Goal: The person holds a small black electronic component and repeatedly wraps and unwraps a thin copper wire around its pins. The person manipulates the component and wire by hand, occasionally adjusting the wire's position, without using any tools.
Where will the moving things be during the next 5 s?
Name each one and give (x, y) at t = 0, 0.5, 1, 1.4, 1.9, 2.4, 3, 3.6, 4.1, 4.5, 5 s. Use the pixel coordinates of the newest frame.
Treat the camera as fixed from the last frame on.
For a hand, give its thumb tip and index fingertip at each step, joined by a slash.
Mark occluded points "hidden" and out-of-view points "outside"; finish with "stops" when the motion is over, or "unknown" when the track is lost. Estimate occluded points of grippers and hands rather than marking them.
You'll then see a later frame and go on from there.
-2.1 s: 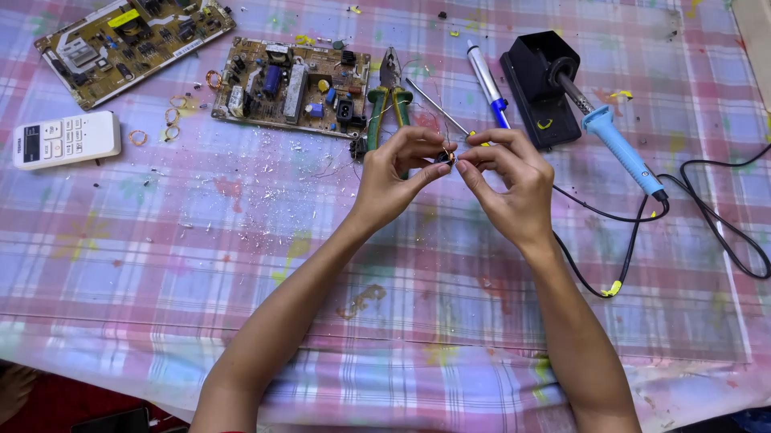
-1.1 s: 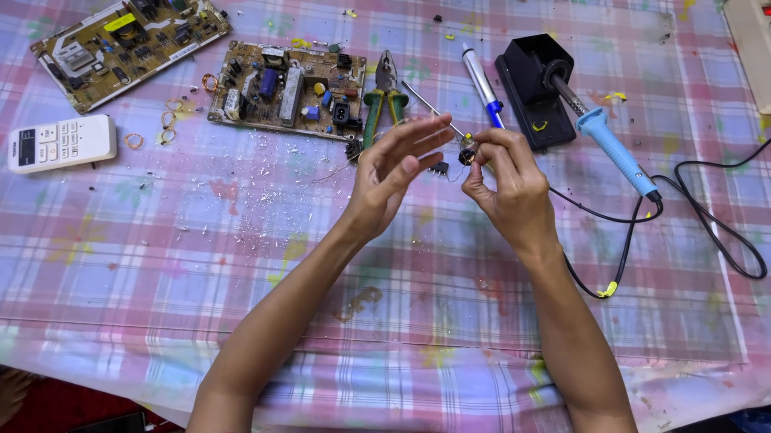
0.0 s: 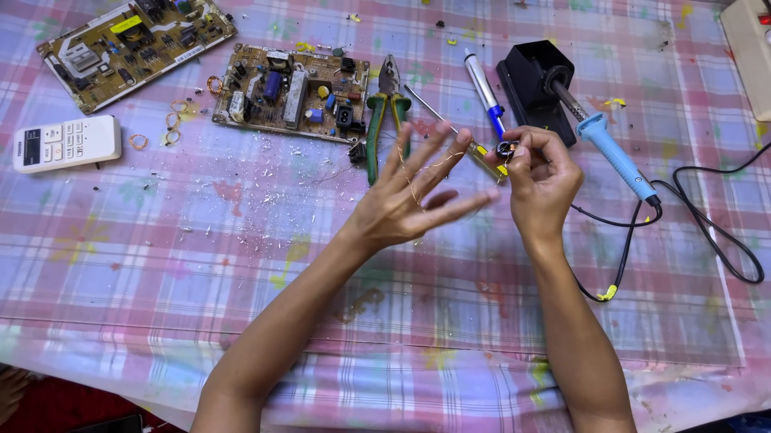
small black coil component: (506, 149) (510, 146) (498, 148) (469, 168) (467, 168) (463, 174) (470, 158) (483, 156) (501, 150) (476, 166) (482, 161)
thin copper wire: (431, 166) (437, 144) (440, 132) (416, 148) (404, 162) (413, 158) (414, 224) (388, 136) (362, 162) (365, 172) (353, 169)
left hand: (463, 191)/(502, 191) (390, 148)/(414, 104) (475, 258)/(473, 245) (449, 173)/(453, 158) (457, 171)/(454, 169) (448, 171)/(446, 165) (476, 213)/(483, 204) (452, 181)/(431, 169) (374, 113)/(359, 82) (374, 111)/(379, 115) (361, 109)/(346, 109)
right hand: (521, 146)/(514, 154) (522, 144)/(521, 152) (511, 147)/(511, 155) (478, 168)/(480, 174) (476, 169)/(478, 177) (472, 178)/(473, 183) (479, 156)/(484, 168) (495, 156)/(495, 163) (511, 153)/(509, 159) (490, 164)/(490, 173) (496, 160)/(493, 169)

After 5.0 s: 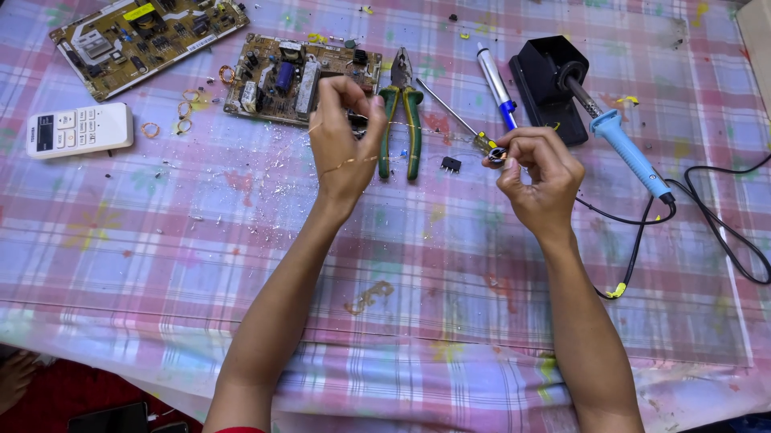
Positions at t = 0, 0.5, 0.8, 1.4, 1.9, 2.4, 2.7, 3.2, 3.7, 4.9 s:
small black coil component: (498, 155) (492, 152) (478, 157) (471, 164) (472, 157) (470, 163) (471, 162) (462, 168) (469, 161) (468, 172)
thin copper wire: (367, 160) (396, 167) (390, 228) (374, 216) (365, 232) (353, 233) (362, 230) (358, 230) (357, 233) (368, 236)
left hand: (378, 99)/(363, 100) (337, 124)/(404, 82) (464, 213)/(470, 159) (455, 162)/(457, 156) (458, 165)/(460, 164) (455, 164)/(459, 167) (453, 161)/(463, 172) (455, 170)/(457, 184) (455, 159)/(458, 167) (468, 176)/(476, 158)
right hand: (511, 154)/(508, 163) (505, 151)/(503, 158) (492, 156)/(489, 163) (484, 160)/(483, 165) (472, 164)/(487, 138) (471, 165)/(483, 146) (471, 167)/(482, 149) (466, 178)/(468, 167) (471, 164)/(480, 153) (474, 162)/(479, 166)

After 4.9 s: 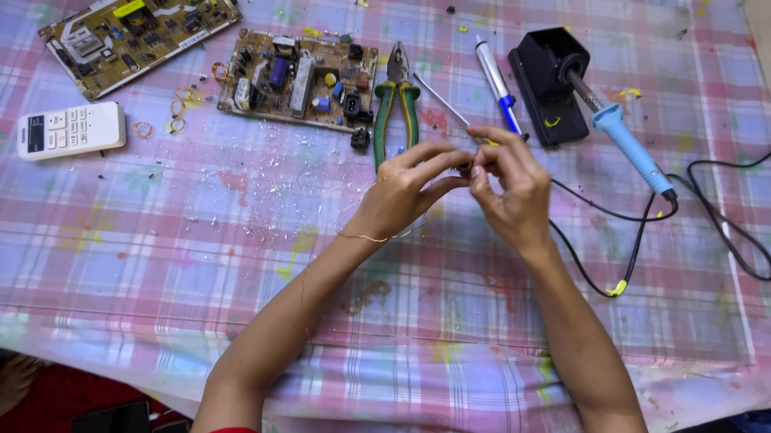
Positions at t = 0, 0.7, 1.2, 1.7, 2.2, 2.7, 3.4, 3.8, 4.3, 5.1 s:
small black coil component: (466, 171) (463, 166) (462, 170) (462, 161) (462, 155) (464, 166) (462, 163) (462, 164) (457, 162) (469, 152)
thin copper wire: (365, 237) (362, 236) (366, 240) (367, 237) (372, 221) (373, 235) (353, 224) (360, 227) (366, 224) (378, 205)
left hand: (466, 175)/(474, 157) (471, 175)/(470, 153) (469, 177)/(472, 158) (466, 170)/(465, 142) (453, 155)/(455, 148) (452, 163)/(451, 168) (453, 166)/(452, 162) (459, 173)/(456, 163) (449, 170)/(446, 166) (450, 152)/(450, 151)
right hand: (473, 161)/(478, 164) (477, 158)/(465, 160) (472, 166)/(474, 170) (477, 156)/(476, 163) (454, 170)/(473, 142) (460, 172)/(468, 154) (462, 167)/(465, 152) (461, 167)/(465, 154) (456, 167)/(460, 156) (465, 159)/(478, 138)

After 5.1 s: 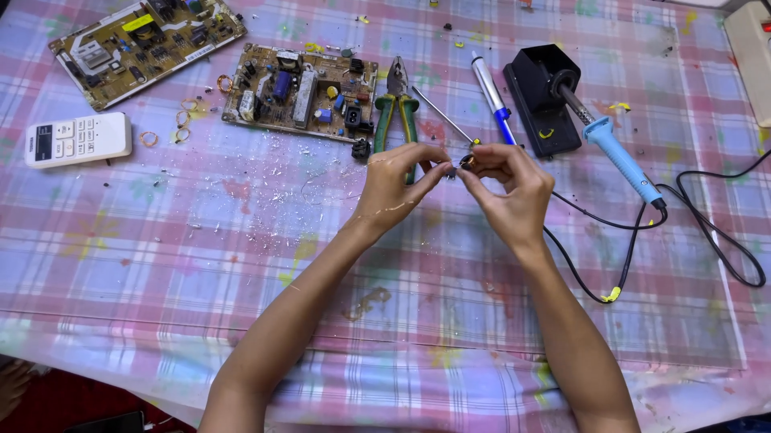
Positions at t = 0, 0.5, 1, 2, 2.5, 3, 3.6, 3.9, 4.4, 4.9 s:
small black coil component: (467, 162) (451, 163) (462, 177) (462, 175) (462, 170) (473, 159) (489, 147) (496, 144) (524, 136) (521, 134)
thin copper wire: (379, 213) (369, 227) (373, 240) (375, 242) (374, 242) (380, 232) (405, 211) (407, 218) (407, 238) (495, 142)
left hand: (449, 163)/(449, 162) (454, 166)/(464, 150) (469, 184)/(472, 168) (467, 185)/(468, 163) (470, 181)/(465, 147) (459, 172)/(459, 151) (446, 157)/(444, 133) (468, 178)/(474, 170) (487, 204)/(504, 192) (484, 200)/(486, 188)
right hand: (463, 169)/(476, 149) (463, 169)/(461, 159) (475, 169)/(475, 177) (475, 174)/(476, 178) (479, 166)/(477, 170) (494, 156)/(486, 163) (487, 154)/(501, 139) (494, 146)/(506, 135) (520, 137)/(533, 127) (512, 135)/(531, 129)

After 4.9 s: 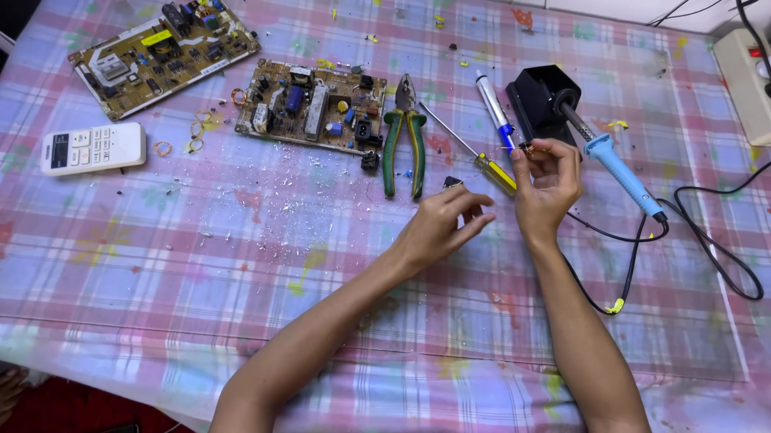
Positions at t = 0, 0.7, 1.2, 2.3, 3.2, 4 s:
small black coil component: (526, 149) (501, 160) (488, 162) (465, 167) (472, 187) (476, 189)
thin copper wire: (501, 156) (484, 168) (473, 175) (465, 210) stops
left hand: (492, 211)/(494, 200) (474, 189)/(480, 163) (467, 177)/(476, 171) (467, 173)/(467, 158) (473, 194)/(476, 177) (473, 193)/(481, 175)
right hand: (518, 150)/(536, 144) (497, 170)/(514, 152) (476, 179)/(484, 152) (487, 176)/(494, 171) (487, 178)/(487, 178) (492, 177)/(482, 177)

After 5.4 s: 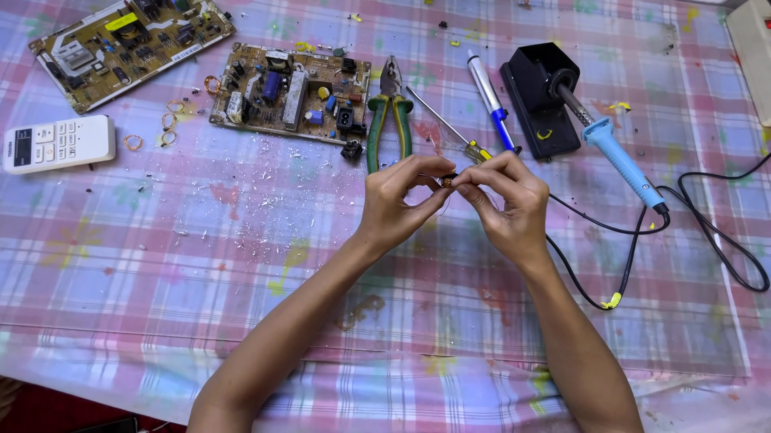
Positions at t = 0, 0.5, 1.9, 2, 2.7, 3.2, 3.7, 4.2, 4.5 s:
thin copper wire: (446, 204) (446, 206) (449, 204) (450, 209) (451, 210) (452, 209) (451, 210) (454, 209) (456, 187)
right hand: (460, 177)/(457, 178) (468, 174)/(468, 173) (472, 166)/(471, 167) (473, 172)/(472, 170) (466, 178)/(463, 176) (468, 175)/(464, 175) (463, 176)/(459, 175) (465, 173)/(465, 174) (465, 172)/(467, 172)

